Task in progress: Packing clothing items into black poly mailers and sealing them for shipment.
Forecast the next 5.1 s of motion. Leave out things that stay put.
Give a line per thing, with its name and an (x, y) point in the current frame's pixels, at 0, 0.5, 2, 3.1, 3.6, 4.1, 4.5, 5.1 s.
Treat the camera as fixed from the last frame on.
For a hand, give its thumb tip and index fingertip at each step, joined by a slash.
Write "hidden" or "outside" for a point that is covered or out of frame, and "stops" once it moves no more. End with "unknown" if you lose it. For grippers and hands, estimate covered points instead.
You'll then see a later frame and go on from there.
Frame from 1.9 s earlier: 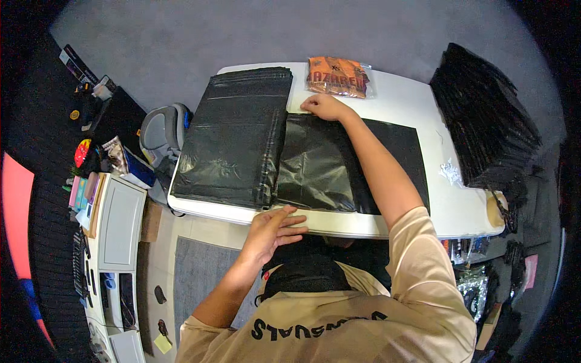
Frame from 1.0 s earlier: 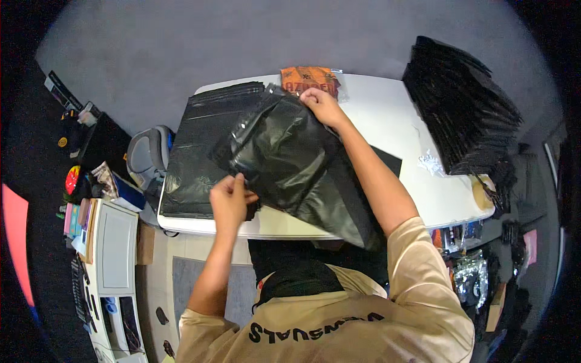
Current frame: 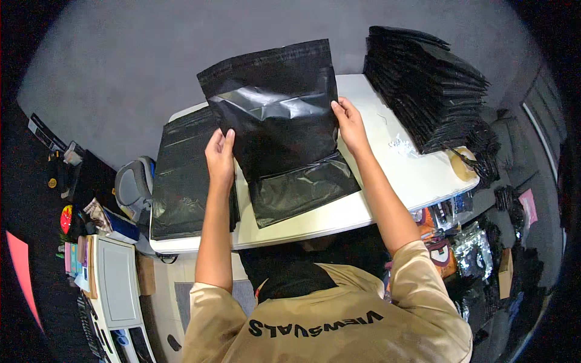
black poly mailer: (283, 134) (289, 122) (299, 177) (298, 170) (297, 171) (301, 178) (300, 184) (302, 176)
left hand: (229, 131)/(231, 130) (222, 101)/(231, 107) (250, 133)/(248, 138) (322, 215)/(308, 175) (318, 216)/(305, 177) (304, 214)/(292, 178) (311, 237)/(308, 207) (300, 174)/(291, 155)
right hand: (331, 101)/(326, 101) (350, 82)/(345, 87) (332, 123)/(336, 125) unknown

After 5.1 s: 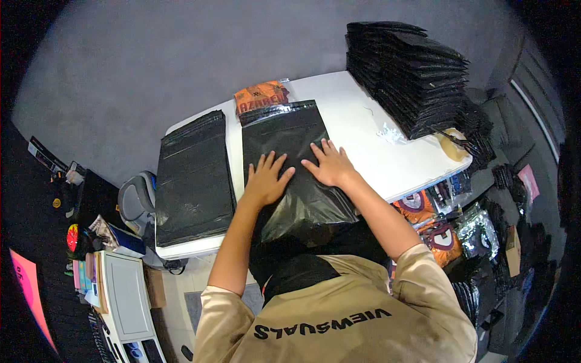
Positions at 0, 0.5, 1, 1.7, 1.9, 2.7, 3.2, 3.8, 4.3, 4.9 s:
left hand: (293, 171)/(283, 154) (286, 146)/(275, 133) (277, 136)/(269, 123) (311, 196)/(301, 164) (305, 196)/(294, 165) (289, 182)/(278, 161) (259, 136)/(253, 128) (244, 112)/(241, 114) (238, 123)/(237, 123) (248, 168)/(247, 166)
right hand: (302, 161)/(314, 143) (298, 144)/(307, 127) (300, 129)/(307, 112) (297, 186)/(303, 157) (299, 187)/(307, 157) (301, 181)/(309, 157) (306, 138)/(307, 119) (307, 103)/(308, 101) (314, 109)/(315, 108) (331, 153)/(330, 149)

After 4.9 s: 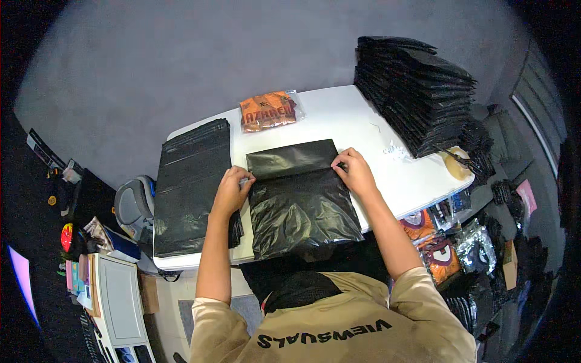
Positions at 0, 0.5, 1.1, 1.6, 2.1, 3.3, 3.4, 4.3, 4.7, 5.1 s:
left hand: (252, 180)/(250, 178) (252, 184)/(250, 181) (251, 183)/(250, 180) (251, 186)/(250, 183) (251, 187)/(250, 184) (251, 191)/(250, 186) (250, 192)/(248, 187) (278, 164)/(266, 150) (315, 157)/(300, 142) (307, 159)/(290, 147)
right hand: (336, 168)/(336, 165) (341, 170)/(340, 165) (343, 171)/(341, 167) (343, 172)/(342, 169) (345, 173)/(342, 170) (285, 163)/(285, 142) (284, 166)/(285, 147) (288, 166)/(294, 144) (308, 163)/(309, 142) (305, 163)/(309, 142)

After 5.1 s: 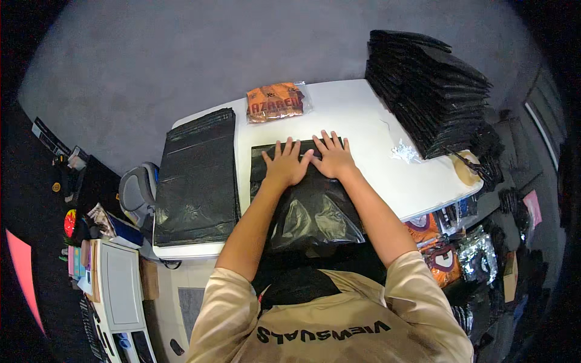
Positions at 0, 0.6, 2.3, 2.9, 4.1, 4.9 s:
black poly mailer: (305, 195) (301, 194) (302, 197) (303, 198) (303, 193) (301, 178)
left hand: (311, 153)/(295, 140) (277, 153)/(263, 143) (301, 154)/(293, 141) (263, 155)/(259, 151) (286, 135)/(282, 134) (245, 127)/(244, 131)
right hand: (310, 157)/(315, 135) (314, 152)/(326, 133) (304, 157)/(307, 143) (332, 147)/(340, 138) (309, 133)/(310, 131) (336, 117)/(339, 116)

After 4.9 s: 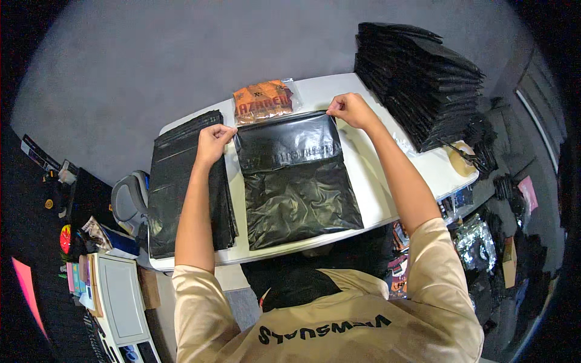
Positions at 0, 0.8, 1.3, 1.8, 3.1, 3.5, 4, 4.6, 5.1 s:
black poly mailer: (294, 178) (299, 191) (300, 192) (300, 192) (299, 190) (299, 189) (299, 189) stops
left hand: (234, 129)/(233, 133) (240, 200)/(237, 196) (230, 172)/(230, 172) (242, 171)/(242, 172) (319, 233)/(304, 203) (277, 241)/(254, 222) (257, 210)/(258, 200) (253, 213)/(251, 210) (252, 214)/(251, 212)
right hand: (326, 114)/(330, 112) (354, 173)/(356, 170) (339, 146)/(344, 145) (332, 149)/(335, 150) (316, 233)/(313, 200) (337, 235)/(350, 201) (348, 185)/(346, 177) (353, 189)/(353, 186) (304, 170)/(299, 150)

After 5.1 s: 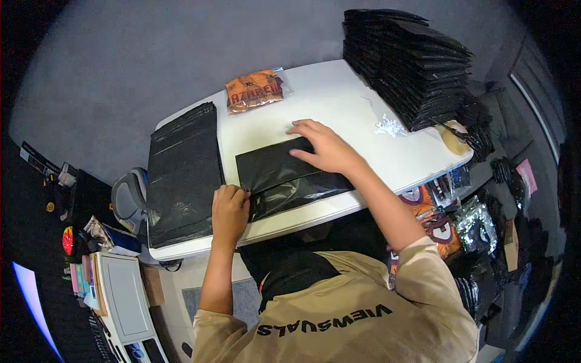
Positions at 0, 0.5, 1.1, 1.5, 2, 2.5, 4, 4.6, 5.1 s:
black poly mailer: (292, 177) (286, 177) (289, 174) (289, 174) (289, 174) (289, 162) stops
left hand: (247, 199)/(246, 197) (281, 168)/(275, 154) (285, 164)/(261, 146) (268, 186)/(257, 159) (292, 208)/(289, 182) (274, 213)/(261, 189) (346, 163)/(343, 155) (375, 128)/(373, 123) (373, 123)/(371, 121)
right hand: (295, 152)/(290, 133) (285, 158)/(286, 137) (294, 154)/(296, 132) (305, 156)/(310, 132) (320, 185)/(316, 160) (323, 178)/(324, 152) (374, 167)/(379, 149) (378, 148)/(383, 135) (376, 150)/(382, 137)

